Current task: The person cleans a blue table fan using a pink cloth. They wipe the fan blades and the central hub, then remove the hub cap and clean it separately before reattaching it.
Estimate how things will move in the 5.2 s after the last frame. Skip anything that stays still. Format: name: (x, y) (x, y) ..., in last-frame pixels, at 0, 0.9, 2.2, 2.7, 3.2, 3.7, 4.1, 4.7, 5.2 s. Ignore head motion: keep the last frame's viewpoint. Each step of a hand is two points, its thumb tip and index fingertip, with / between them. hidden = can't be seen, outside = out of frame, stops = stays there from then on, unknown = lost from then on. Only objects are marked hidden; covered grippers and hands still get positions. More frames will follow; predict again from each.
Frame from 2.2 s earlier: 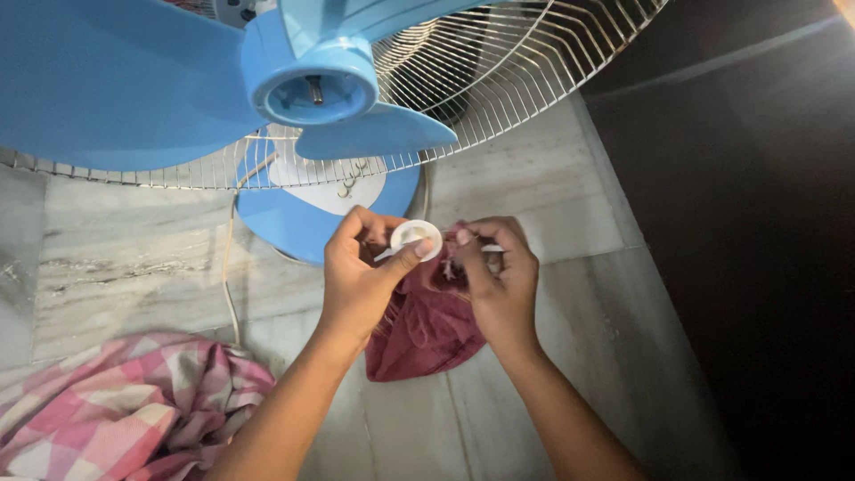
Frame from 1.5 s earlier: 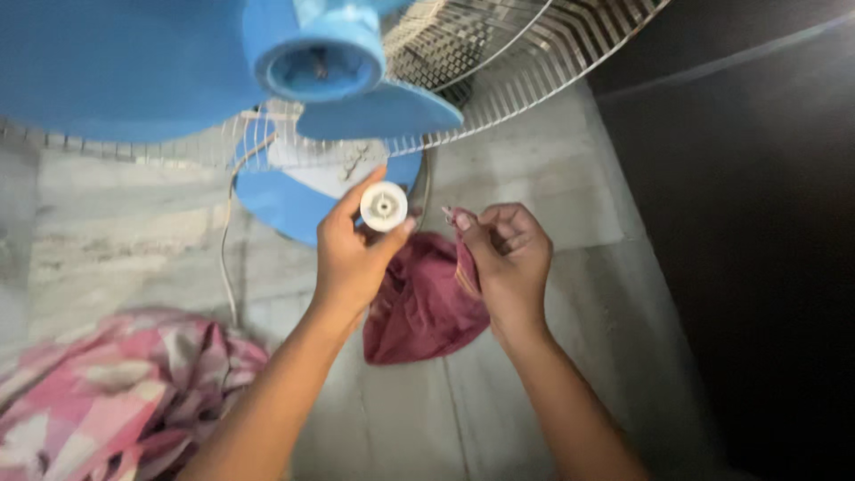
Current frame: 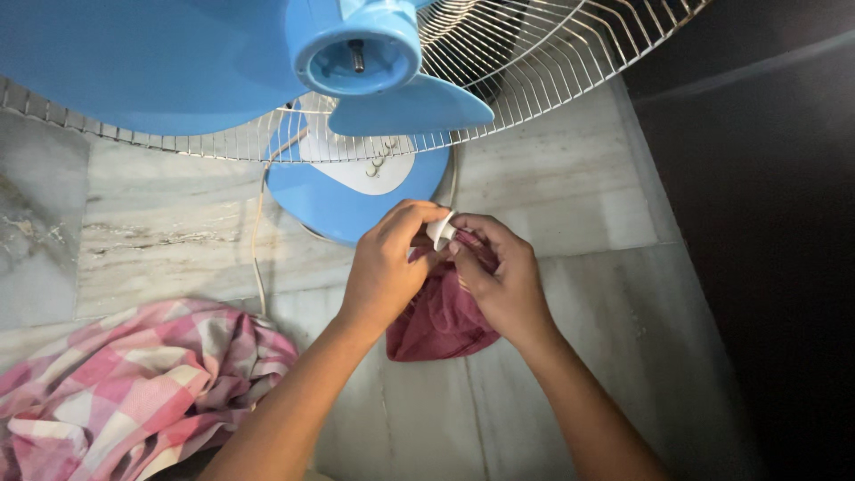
white plastic hub cap: (442, 230) (455, 230) (436, 208) (440, 214) (436, 215) (440, 217) (421, 209) (434, 219) (432, 216)
left hand: (455, 250)/(442, 214) (454, 252)/(456, 211) (455, 235)/(435, 188) (448, 238)/(441, 192) (442, 236)/(434, 201) (433, 237)/(430, 200) (427, 226)/(418, 199) (434, 236)/(426, 208) (437, 230)/(431, 202)
right hand: (455, 245)/(450, 226) (463, 241)/(460, 219) (483, 234)/(470, 225) (463, 239)/(463, 226) (449, 244)/(445, 226) (451, 247)/(445, 233) (448, 253)/(441, 242) (433, 260)/(429, 234) (480, 230)/(478, 221)

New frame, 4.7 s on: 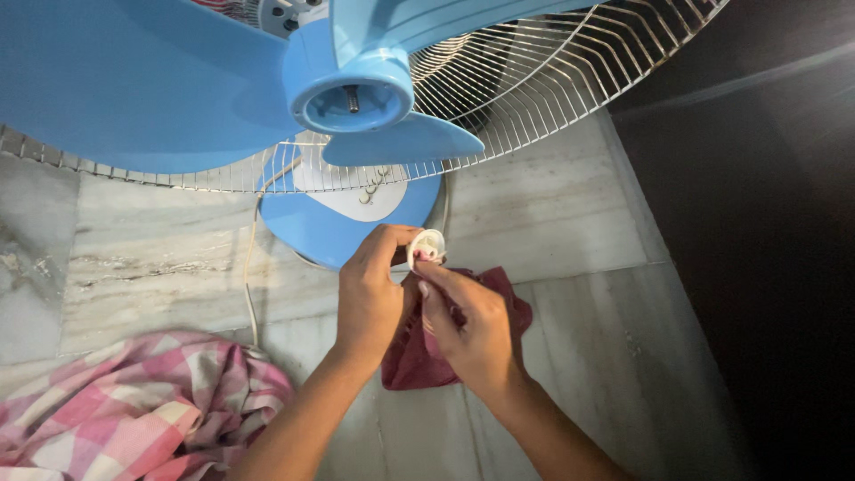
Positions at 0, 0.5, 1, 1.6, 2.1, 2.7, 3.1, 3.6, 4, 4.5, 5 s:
white plastic hub cap: (426, 250) (424, 247) (426, 248) (426, 254) (434, 267) (437, 269) (428, 257) (433, 257) stops
dark pink cleaning cloth: (425, 345) (438, 334) (427, 337) (432, 341) (430, 345) (434, 343) stops
left hand: (427, 266)/(418, 240) (430, 260)/(423, 233) (426, 257)/(427, 226) (424, 269)/(422, 236) (409, 275)/(430, 246) (415, 275)/(430, 249) (426, 271)/(420, 237) (429, 273)/(427, 238) (433, 266)/(422, 238) (424, 269)/(423, 245) (441, 264)/(421, 249)
right hand: (426, 290)/(422, 265) (471, 260)/(469, 251) (444, 271)/(439, 248) (459, 269)/(459, 266) (448, 278)/(441, 257) (449, 279)/(449, 263) (449, 282)/(446, 263) (448, 275)/(446, 261) (476, 264)/(471, 249) (449, 269)/(440, 255) (447, 269)/(453, 264)

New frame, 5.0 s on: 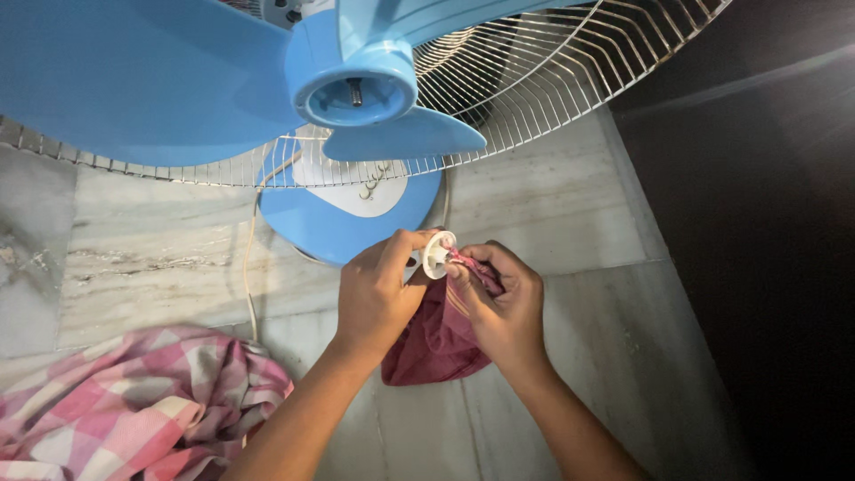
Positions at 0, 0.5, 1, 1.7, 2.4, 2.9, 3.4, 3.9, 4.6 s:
white plastic hub cap: (438, 254) (426, 234) (430, 244) (434, 217) (451, 241) (442, 242) (458, 257) (458, 253) (469, 263)
left hand: (444, 260)/(424, 245) (431, 247)/(414, 218) (446, 259)/(425, 223) (433, 240)/(413, 228) (447, 261)/(449, 238) (438, 258)/(438, 246) (443, 264)/(444, 255) (440, 268)/(443, 258) (460, 291)/(461, 278)
right hand: (449, 266)/(456, 261) (482, 247)/(466, 249) (466, 265)/(465, 252) (470, 243)/(465, 234) (471, 255)/(473, 227) (451, 271)/(448, 260) (485, 252)/(482, 240) (485, 252)/(480, 238) (487, 252)/(488, 237)

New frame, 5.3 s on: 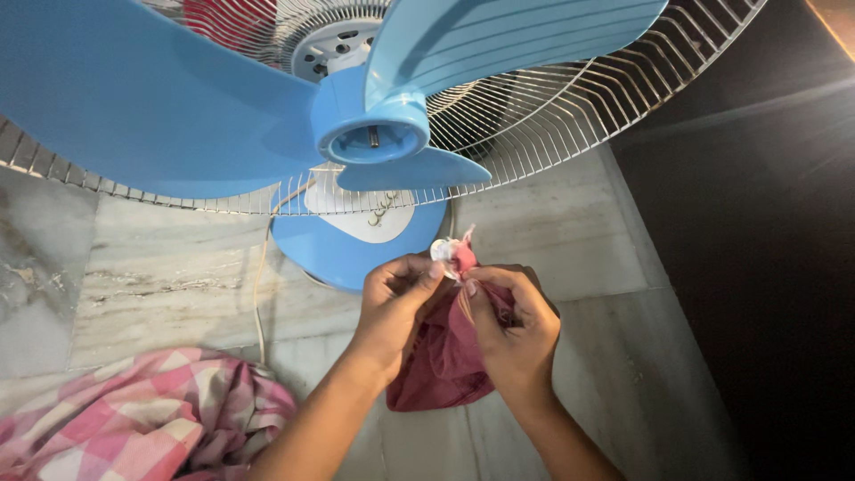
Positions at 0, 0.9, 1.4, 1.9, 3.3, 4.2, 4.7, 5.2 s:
white plastic hub cap: (446, 255) (447, 260) (457, 266) (458, 273) (447, 266) (446, 255) (452, 260) (451, 264)
left hand: (439, 269)/(444, 273) (450, 283)/(432, 246) (467, 294)/(446, 245) (463, 303)/(450, 239) (422, 253)/(457, 261) (427, 256)/(444, 227) (444, 266)/(456, 237) (461, 278)/(452, 242)
right hand: (474, 285)/(474, 273) (475, 292)/(466, 278) (478, 283)/(486, 261) (486, 287)/(473, 263) (470, 286)/(471, 272) (479, 283)/(479, 267) stops

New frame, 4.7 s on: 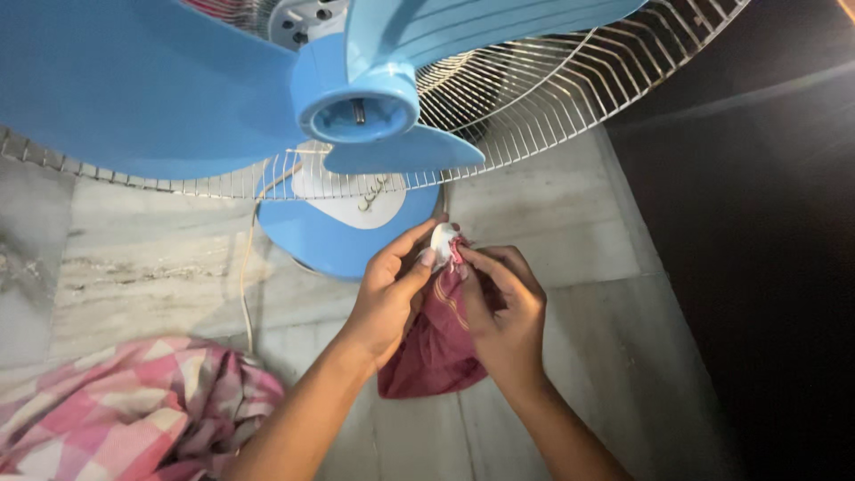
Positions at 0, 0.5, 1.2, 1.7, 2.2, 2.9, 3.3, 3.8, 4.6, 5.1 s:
white plastic hub cap: (444, 243) (442, 248) (441, 241) (357, 225) (375, 201) (160, 267) stops
dark pink cleaning cloth: (436, 341) (438, 334) (442, 337) (438, 326) (433, 334) (439, 333) (435, 333) (444, 334) (453, 342) (462, 357)
blue three-blade fan propeller: (357, 103) (357, 103) (357, 103) (357, 103) (357, 103) (357, 103) (357, 103) (357, 103) (335, 97) (346, 103)
left hand: (436, 250)/(448, 220) (453, 262)/(444, 226) (459, 269)/(442, 236) (387, 235)/(357, 221) (396, 225)/(385, 194) (171, 280)/(146, 256) (157, 265)/(170, 230) (293, 271)/(309, 256) (356, 109)/(310, 76) (368, 139)/(372, 156)
right hand: (470, 268)/(464, 246) (474, 263)/(469, 248) (473, 263)/(468, 249) (477, 253)/(473, 242) (474, 244)/(466, 243) (471, 247)/(463, 246) (471, 254)/(461, 245) (482, 239)/(472, 237) (496, 235)/(486, 233) (474, 222)/(482, 192)

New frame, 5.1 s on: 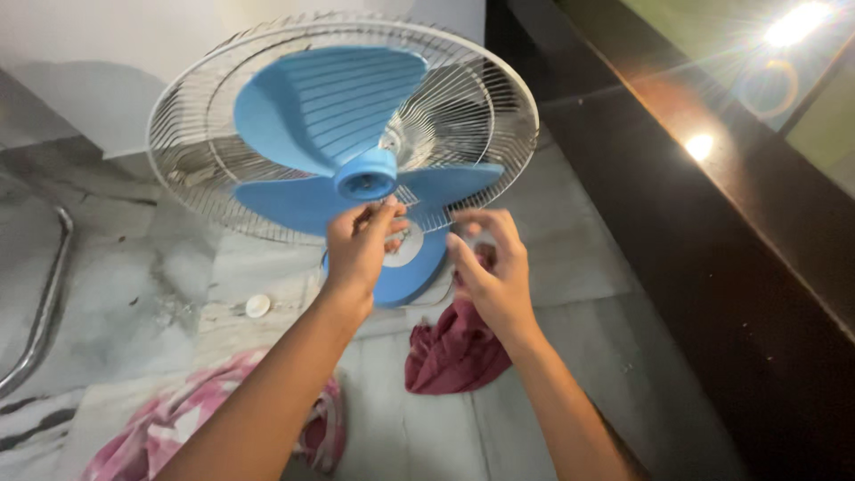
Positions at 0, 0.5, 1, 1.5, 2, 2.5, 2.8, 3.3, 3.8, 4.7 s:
dark pink cleaning cloth: (452, 342) (424, 329) (423, 308) (418, 312) (419, 312) (425, 330) (428, 333) (433, 308) (419, 278) (416, 285)
blue three-blade fan propeller: (365, 176) (355, 174) (365, 168) (354, 181) (363, 182) (368, 213) (371, 234) (315, 279) (319, 269) (326, 264)
table fan body with wire guard: (374, 147) (374, 147) (374, 147) (374, 147) (374, 147) (374, 147) (374, 147) (374, 147) (372, 124) (365, 134)
left hand: (379, 198)/(387, 209) (364, 192)/(339, 154) (369, 181)/(341, 152) (375, 196)/(343, 168) (377, 195)/(346, 168) (374, 219)/(354, 191) (380, 246)/(360, 214) (330, 288)/(313, 264) (329, 276)/(310, 257) (342, 268)/(319, 243)
right hand: (451, 244)/(455, 223) (371, 191)/(379, 171) (374, 175)/(390, 132) (379, 182)/(378, 146) (384, 189)/(378, 152) (397, 228)/(395, 181) (400, 244)/(400, 208) (379, 186)/(403, 197) (366, 130)/(390, 148) (389, 174)/(398, 189)

